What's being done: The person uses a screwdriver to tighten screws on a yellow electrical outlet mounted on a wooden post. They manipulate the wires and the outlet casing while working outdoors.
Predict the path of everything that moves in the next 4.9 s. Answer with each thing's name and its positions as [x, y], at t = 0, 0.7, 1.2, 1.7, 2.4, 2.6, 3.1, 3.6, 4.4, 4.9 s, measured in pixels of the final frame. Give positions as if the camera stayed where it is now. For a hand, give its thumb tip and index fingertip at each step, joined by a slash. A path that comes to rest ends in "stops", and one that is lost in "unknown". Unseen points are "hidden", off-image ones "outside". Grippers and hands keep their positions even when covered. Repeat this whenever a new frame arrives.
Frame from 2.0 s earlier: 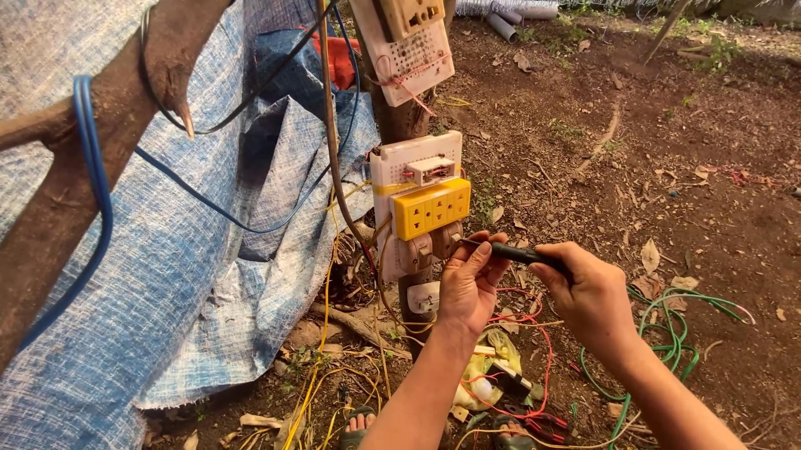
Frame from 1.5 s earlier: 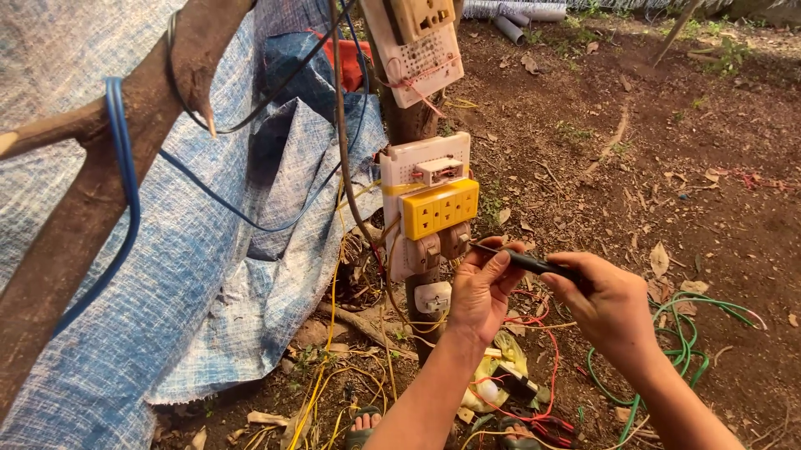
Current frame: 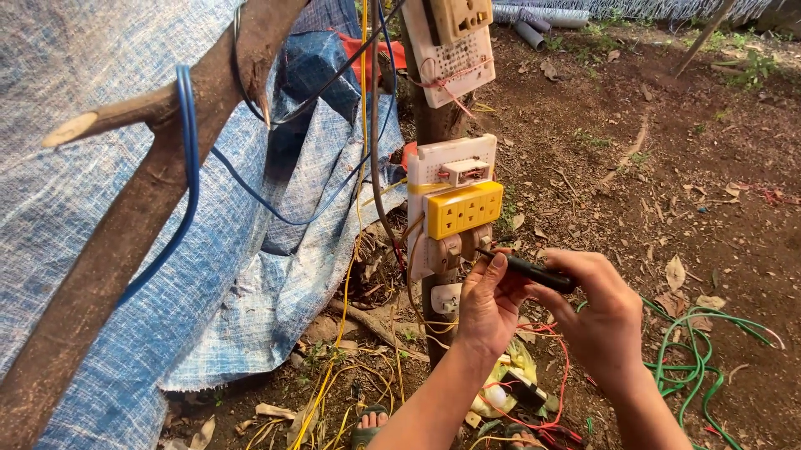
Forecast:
black-handled screwdriver: [531, 269] [531, 275] [543, 285] [537, 283] [533, 284] [534, 281] [531, 284] [533, 286] [547, 282] [546, 275]
left hand: [501, 259]/[504, 253] [506, 267]/[505, 261] [522, 279]/[516, 274] [514, 272]/[512, 267] [510, 271]/[508, 271] [507, 270]/[507, 266] [510, 270]/[509, 263] [517, 275]/[511, 254] [534, 274]/[526, 268] [533, 266]/[525, 261]
right hand: [534, 289]/[552, 255] [550, 304]/[557, 277] [562, 314]/[565, 288] [549, 309]/[555, 286] [546, 312]/[561, 285] [552, 310]/[561, 293] [550, 315]/[569, 283] [552, 314]/[564, 294] [570, 311]/[577, 295] [564, 304]/[574, 288]

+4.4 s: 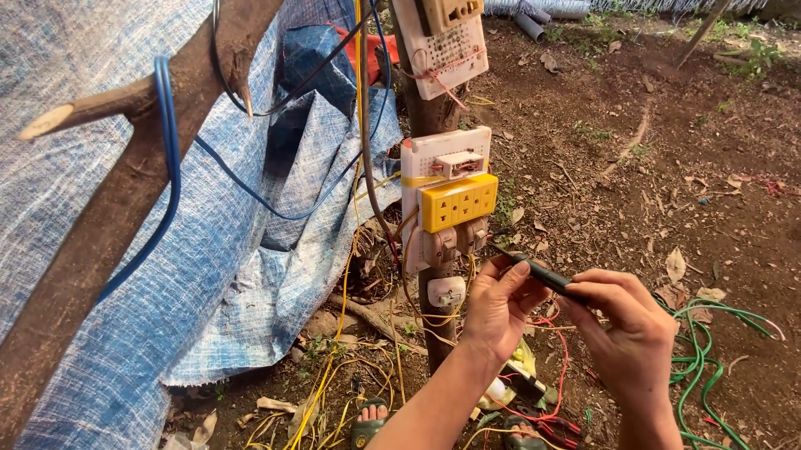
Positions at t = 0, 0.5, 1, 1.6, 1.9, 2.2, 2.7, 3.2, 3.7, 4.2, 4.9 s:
black-handled screwdriver: [541, 274] [539, 267] [542, 267] [543, 265] [552, 270] [523, 275] [513, 272] [516, 276] [513, 273] [508, 275] [504, 277]
left hand: [528, 266]/[520, 260] [527, 258]/[519, 253] [524, 257]/[517, 252] [523, 260]/[516, 243] [541, 275]/[534, 251] [509, 267]/[506, 256] [496, 263]/[495, 252] [496, 263]/[495, 255] [496, 261]/[498, 252] [490, 260]/[496, 249] [489, 262]/[494, 262]
right hand: [563, 303]/[570, 286] [557, 295]/[567, 279] [561, 293]/[578, 270] [560, 286]/[574, 264] [582, 291]/[594, 277] [551, 301]/[561, 283] [538, 298]/[548, 281] [533, 305]/[547, 273] [544, 299]/[547, 268] [538, 304]/[551, 275] [530, 303]/[535, 292]

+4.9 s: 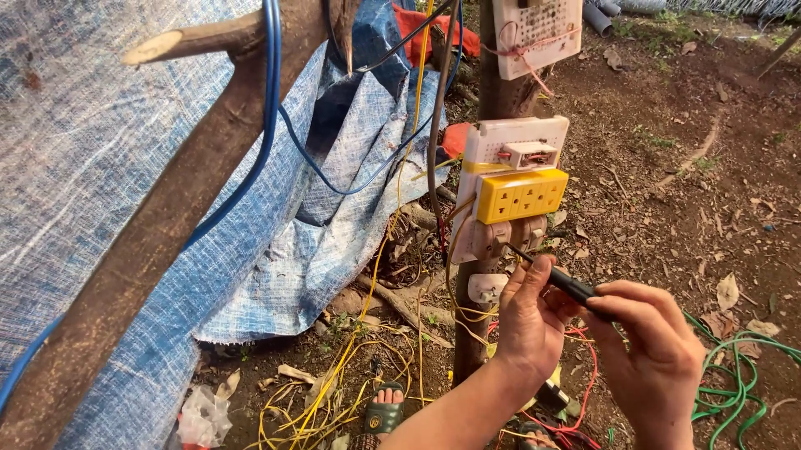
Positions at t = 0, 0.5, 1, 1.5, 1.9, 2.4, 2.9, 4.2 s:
black-handled screwdriver: [559, 280] [564, 281] [567, 283] [551, 285] [551, 285] [549, 290] [579, 299] [605, 307]
left hand: [544, 261]/[547, 262] [548, 262]/[554, 258] [549, 273]/[562, 257] [528, 272]/[542, 265] [529, 271]/[543, 264] [523, 267]/[527, 249] [504, 264]/[513, 272] [480, 253]/[484, 220]
right hand: [587, 311]/[595, 301] [587, 312]/[596, 301] [591, 318]/[607, 296] [576, 315]/[588, 294] [574, 313]/[588, 292] [574, 315]/[597, 284] [607, 314]/[627, 310] [623, 295]/[623, 279]

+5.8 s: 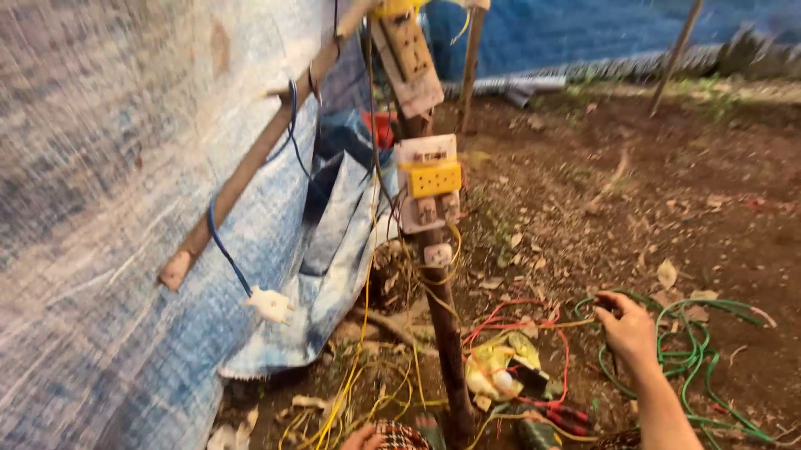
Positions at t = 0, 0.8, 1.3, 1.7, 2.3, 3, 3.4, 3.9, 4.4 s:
black-handled screwdriver: [606, 305] [561, 323] [587, 338] [655, 368] [608, 332] [558, 294] [518, 227] [475, 218] [467, 215]
right hand: [598, 309]/[598, 297] [552, 338]/[537, 315] [589, 344]/[578, 320] [654, 376]/[654, 352] [680, 385]/[666, 372] [580, 289]/[584, 273] [536, 234]/[538, 222] [492, 231]/[495, 225] [481, 228]/[485, 221]

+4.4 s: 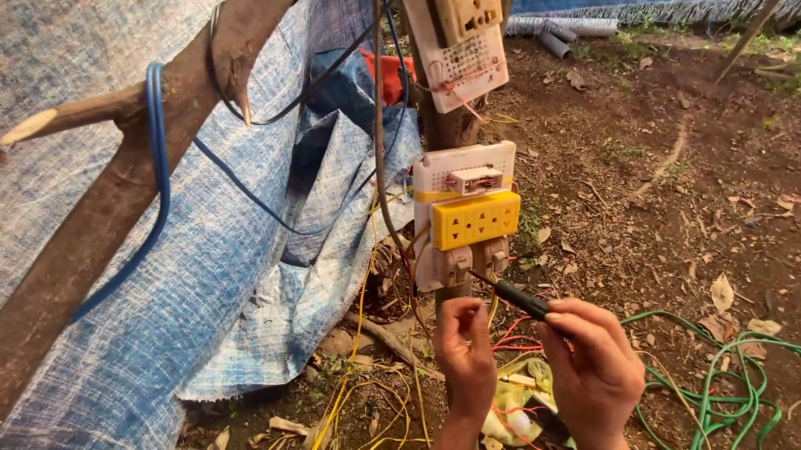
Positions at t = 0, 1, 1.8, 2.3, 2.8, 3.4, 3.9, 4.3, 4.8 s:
black-handled screwdriver: [518, 297] [534, 330] [434, 326] [442, 319] [434, 316] [432, 321] [441, 329] [433, 344] [428, 341]
left hand: [482, 311]/[485, 308] [503, 317]/[507, 303] [430, 307]/[430, 292] [445, 304]/[445, 288] [448, 306]/[446, 293] [447, 312]/[444, 296] [455, 330]/[453, 316] [440, 339]/[436, 324] [438, 339]/[432, 329]
right hand: [541, 325]/[551, 319] [595, 354]/[596, 345] [474, 270]/[479, 265] [499, 281]/[500, 281] [460, 283]/[457, 269] [510, 307]/[511, 303] [578, 402]/[575, 401] [565, 421]/[561, 420] [562, 407]/[557, 406]

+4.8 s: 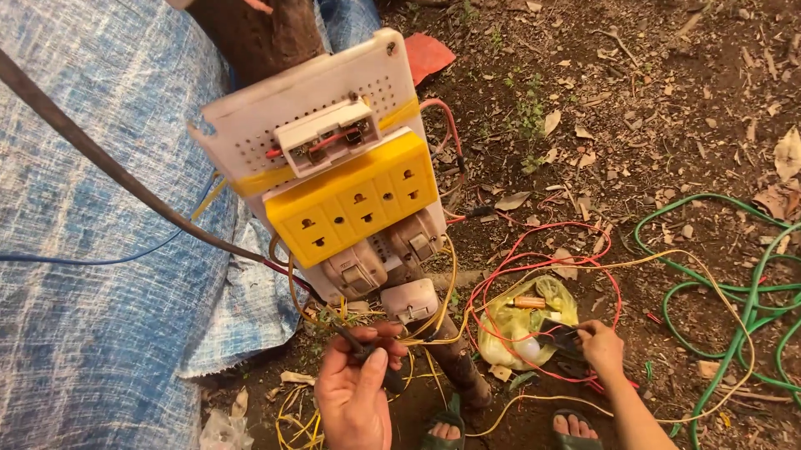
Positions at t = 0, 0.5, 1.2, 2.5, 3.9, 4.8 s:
black-handled screwdriver: [368, 359] [374, 355] [378, 350] [386, 366] [401, 349] [388, 360]
small black box: [567, 340] [557, 344] [558, 347] [555, 368] stops
left hand: [381, 354]/[374, 339] [389, 351]/[380, 336] [393, 346]/[385, 331] [406, 359]/[404, 346] [416, 338]/[415, 321] [401, 347]/[398, 332]
right hand: [580, 329]/[575, 328] [565, 332]/[566, 323] [553, 362]/[570, 332] [455, 228]/[456, 209] [474, 209]/[482, 216] [534, 237]/[517, 235]

